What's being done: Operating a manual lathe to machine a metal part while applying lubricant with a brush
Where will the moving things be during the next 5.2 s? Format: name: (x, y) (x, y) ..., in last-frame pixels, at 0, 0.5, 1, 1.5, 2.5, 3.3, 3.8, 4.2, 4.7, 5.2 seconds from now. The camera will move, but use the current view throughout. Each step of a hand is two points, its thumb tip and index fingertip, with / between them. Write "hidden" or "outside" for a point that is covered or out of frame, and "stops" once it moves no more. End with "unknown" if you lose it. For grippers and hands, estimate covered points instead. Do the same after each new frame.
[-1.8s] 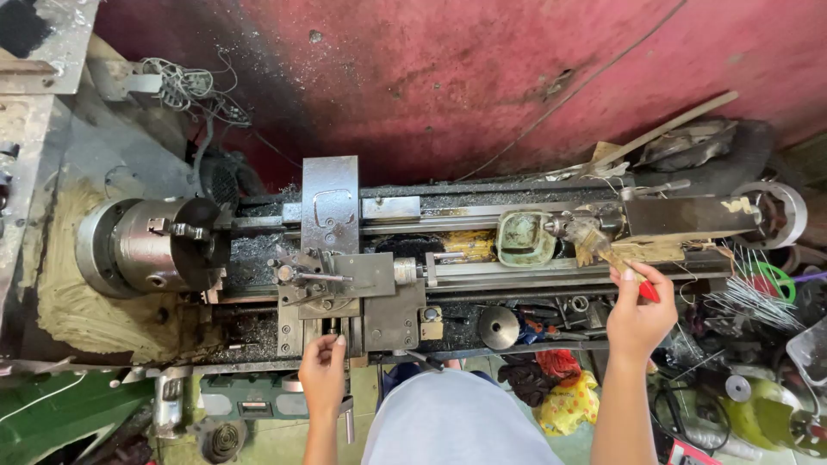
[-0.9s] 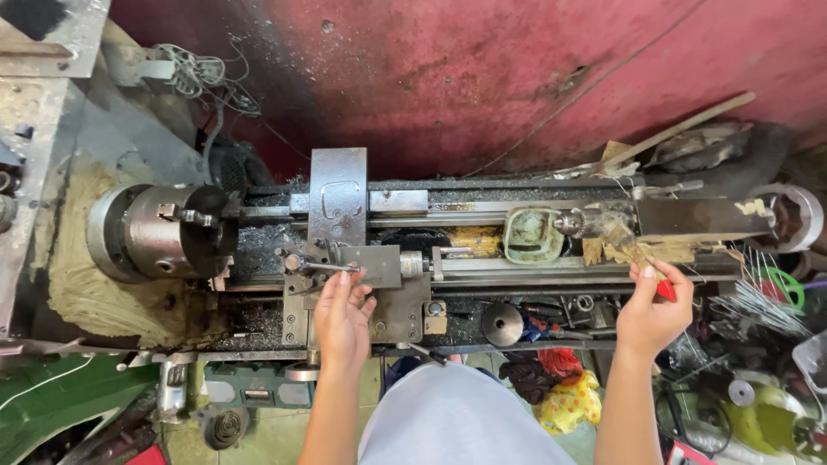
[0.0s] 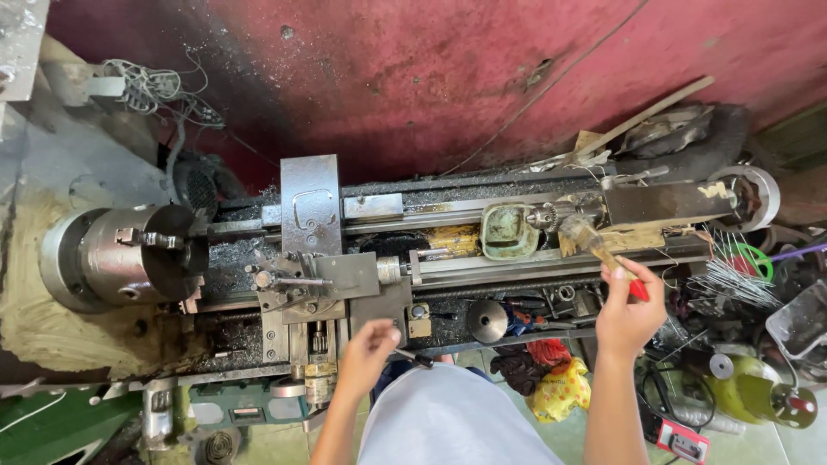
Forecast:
red-handled paintbrush: (607, 260) (610, 257) (606, 256) (595, 251) (584, 249) (482, 274) (454, 274) (454, 273) (468, 266) (464, 264)
left hand: (398, 336)/(394, 324) (377, 392)/(374, 393) (383, 380)/(378, 378) (386, 373)/(380, 369) (389, 365)/(383, 362) (392, 368)/(386, 363) (389, 370)/(382, 365) stops
right hand: (620, 270)/(626, 261) (622, 265)/(624, 258) (616, 264)/(619, 256) (609, 258)/(613, 252) (597, 259)/(601, 252) (490, 276)/(488, 273) (461, 275)/(460, 270) (463, 275)/(461, 270) (477, 267)/(476, 264) (471, 266)/(470, 261)

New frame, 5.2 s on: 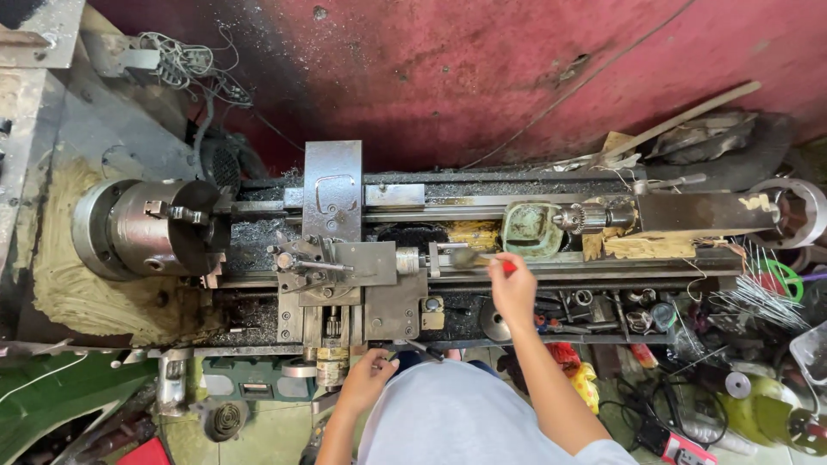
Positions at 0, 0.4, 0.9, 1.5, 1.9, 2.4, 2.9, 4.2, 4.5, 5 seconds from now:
red-handled paintbrush: (485, 261) (481, 267) (490, 271) (467, 259) (466, 263) (494, 268) (508, 276) (534, 253) stops
left hand: (396, 361)/(389, 355) (399, 358)/(392, 353) (397, 357)/(391, 352) (394, 358)/(389, 354) (400, 356)/(395, 352) (404, 357)/(397, 351) (404, 358)/(398, 353) (407, 364)/(399, 357) (414, 363)/(407, 356) (417, 358)/(411, 353)
right hand: (492, 263)/(491, 258) (489, 269)/(491, 262) (494, 275)/(494, 270) (464, 257)/(463, 254) (466, 260)/(465, 257) (502, 272)/(502, 267) (510, 288)/(513, 279) (542, 274)/(545, 273) (542, 277)/(546, 277) (551, 279)/(561, 272)

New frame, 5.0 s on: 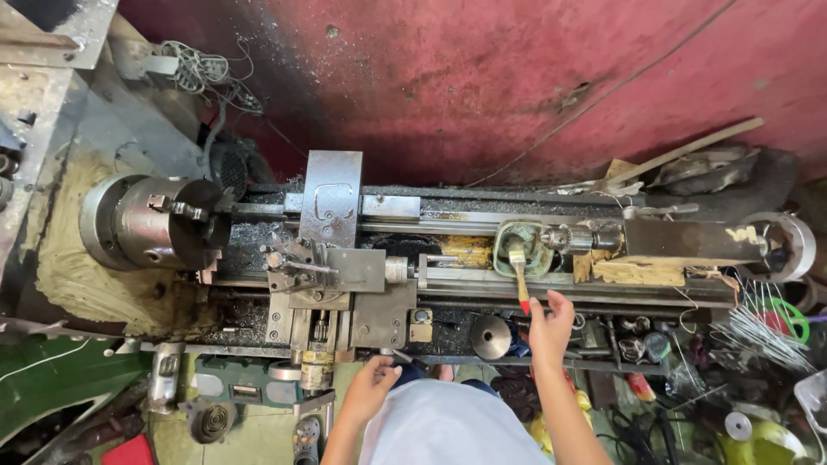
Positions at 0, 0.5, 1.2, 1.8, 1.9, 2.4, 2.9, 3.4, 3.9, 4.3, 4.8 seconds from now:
cross-slide crank with dial: (317, 371) (317, 371) (316, 365) (313, 358) (313, 358) (307, 356) (312, 355) stops
left hand: (399, 369)/(395, 364) (396, 367)/(393, 363) (350, 359)/(350, 352) (327, 357)/(329, 351) (323, 356)/(327, 351) (311, 353)/(314, 348) (320, 353)/(323, 348) (316, 358)/(321, 351) (319, 358)/(323, 352) (323, 360)/(326, 354) (326, 358)/(329, 355)
right hand: (536, 299)/(547, 292) (454, 263)/(454, 250) (451, 259)/(450, 253) stops

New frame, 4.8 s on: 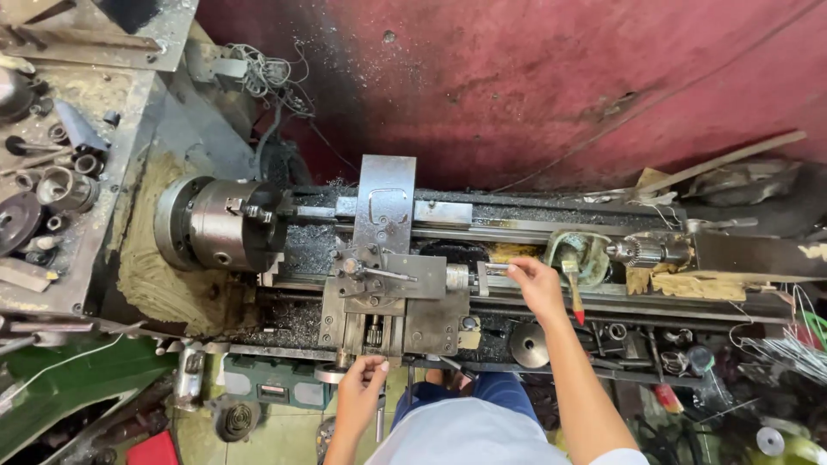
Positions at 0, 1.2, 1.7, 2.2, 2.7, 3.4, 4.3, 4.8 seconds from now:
right hand: (509, 269)/(507, 262) (508, 304)/(499, 292) stops

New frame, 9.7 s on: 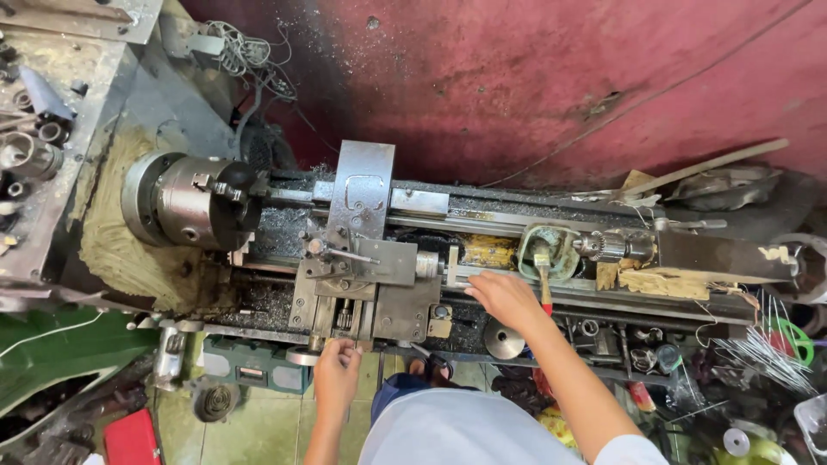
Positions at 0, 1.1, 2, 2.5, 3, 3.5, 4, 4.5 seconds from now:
cross-slide crank with dial: (341, 350) (339, 356) (342, 354) (340, 351) (339, 352) (339, 352) (325, 367) (325, 367)
left hand: (357, 349)/(355, 349) (357, 352)/(354, 351) (358, 351)/(355, 350) (357, 350)/(354, 349) (358, 350)/(353, 349) (357, 349)/(354, 348) (374, 302)/(371, 295) (363, 256)/(380, 258)
right hand: (469, 290)/(475, 289) (469, 261)/(473, 254) (474, 289)/(485, 292) (470, 284)/(481, 281) (472, 272)/(474, 264) (470, 283)/(477, 288) (475, 294)/(474, 291) (474, 296)/(475, 293)

